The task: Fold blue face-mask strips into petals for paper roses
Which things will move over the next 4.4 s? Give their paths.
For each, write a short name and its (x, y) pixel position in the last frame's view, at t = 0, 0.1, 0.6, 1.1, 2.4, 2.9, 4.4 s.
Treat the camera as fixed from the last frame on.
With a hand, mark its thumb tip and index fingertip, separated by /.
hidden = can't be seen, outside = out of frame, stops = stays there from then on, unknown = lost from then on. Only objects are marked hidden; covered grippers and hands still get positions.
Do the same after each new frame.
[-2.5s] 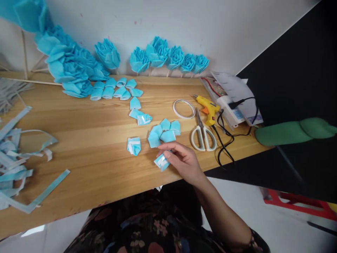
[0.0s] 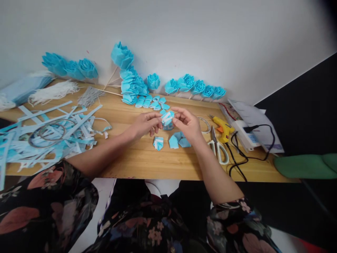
folded blue mask piece with white tape: (167, 118) (168, 119) (166, 118) (166, 120) (163, 124) (163, 125) (165, 120)
right hand: (172, 119)/(170, 109) (173, 120)/(171, 110) (175, 117)/(175, 106) (171, 120)/(171, 111) (167, 127)/(165, 128) (169, 125)/(165, 128) (169, 123)/(167, 113)

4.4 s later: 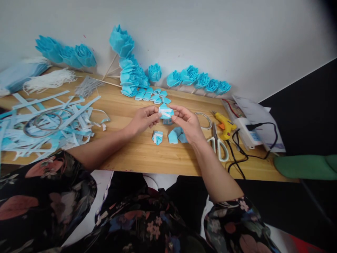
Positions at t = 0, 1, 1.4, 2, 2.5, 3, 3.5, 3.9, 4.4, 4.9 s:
folded blue mask piece with white tape: (166, 113) (166, 114) (168, 111) (166, 114) (166, 115) (166, 115) (165, 115) (166, 114) (182, 102) (175, 105)
left hand: (164, 115)/(157, 118) (164, 116)/(158, 119) (165, 116)/(162, 121) (164, 120)/(162, 120) (162, 119)/(162, 122) (160, 120)/(162, 122) (161, 121)/(162, 122) (161, 119)/(162, 121) (144, 99)/(146, 101) (93, 105)/(93, 108)
right hand: (170, 117)/(168, 107) (171, 117)/(168, 108) (172, 114)/(171, 105) (167, 119)/(164, 110) (167, 119)/(164, 110) (166, 119)/(164, 111) (166, 119)/(163, 111) (167, 117)/(165, 109) (185, 108)/(186, 102) (179, 111)/(181, 105)

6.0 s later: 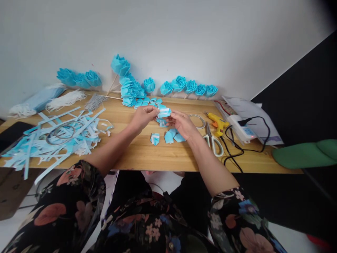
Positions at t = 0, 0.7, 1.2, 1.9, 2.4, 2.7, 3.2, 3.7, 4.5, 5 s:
left hand: (162, 110)/(158, 115) (160, 114)/(156, 119) stops
right hand: (169, 114)/(167, 113) (168, 115)/(168, 116) (168, 114)/(167, 116) (167, 116)/(164, 117) (166, 117)/(163, 118) (166, 117)/(164, 118) (166, 118)/(163, 119) (166, 118)/(163, 119) (166, 117)/(164, 119) (164, 119)/(165, 121)

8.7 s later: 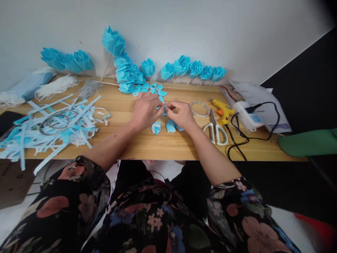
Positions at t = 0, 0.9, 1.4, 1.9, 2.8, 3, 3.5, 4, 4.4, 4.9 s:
left hand: (162, 106)/(162, 110) (162, 106)/(162, 110) (161, 105)/(160, 108) (161, 98)/(161, 104) (164, 105)/(162, 108) stops
right hand: (166, 109)/(166, 113) (167, 109)/(165, 112) (167, 108)/(165, 111) (168, 106)/(167, 108) (169, 104)/(166, 95) (170, 103)/(166, 96) (168, 104)/(167, 106) stops

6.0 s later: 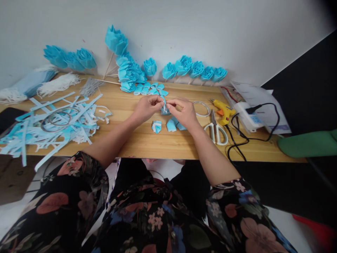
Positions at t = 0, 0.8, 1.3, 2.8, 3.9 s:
right hand: (167, 105)/(164, 107) (170, 101)/(167, 104) (173, 98)/(169, 92) (170, 102)/(167, 95) (169, 106)/(163, 99)

